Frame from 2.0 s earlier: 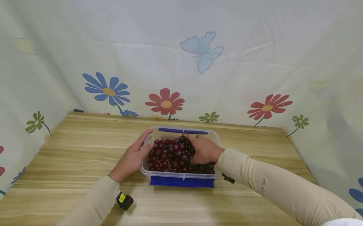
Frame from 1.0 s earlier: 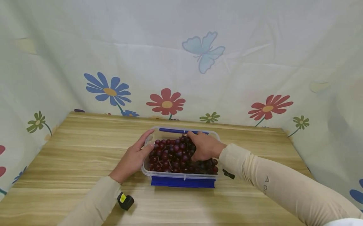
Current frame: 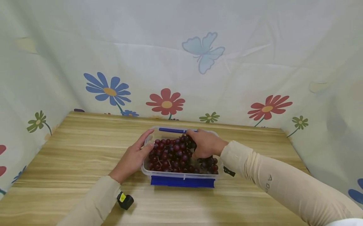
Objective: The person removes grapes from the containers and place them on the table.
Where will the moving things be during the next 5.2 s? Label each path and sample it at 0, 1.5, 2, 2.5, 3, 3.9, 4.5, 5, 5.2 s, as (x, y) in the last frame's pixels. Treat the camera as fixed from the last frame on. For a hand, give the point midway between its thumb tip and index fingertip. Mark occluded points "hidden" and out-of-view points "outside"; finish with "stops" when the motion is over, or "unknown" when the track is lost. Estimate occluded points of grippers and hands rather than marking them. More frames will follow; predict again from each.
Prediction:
bunch of dark red grapes: (201, 154) (201, 155) (201, 153) (202, 150) (203, 150) (204, 149) (205, 148) stops

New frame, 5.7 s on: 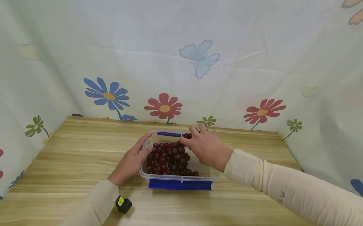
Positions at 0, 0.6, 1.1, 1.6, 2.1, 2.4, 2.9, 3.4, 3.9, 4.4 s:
bunch of dark red grapes: (205, 148) (206, 146) (207, 144) (211, 142) (215, 142) (217, 143) (222, 144) (229, 143) (235, 143) (239, 141)
right hand: (186, 144) (187, 145) (188, 145) (191, 144) (194, 144) (197, 146) (206, 145) (214, 143) (220, 140) (223, 138)

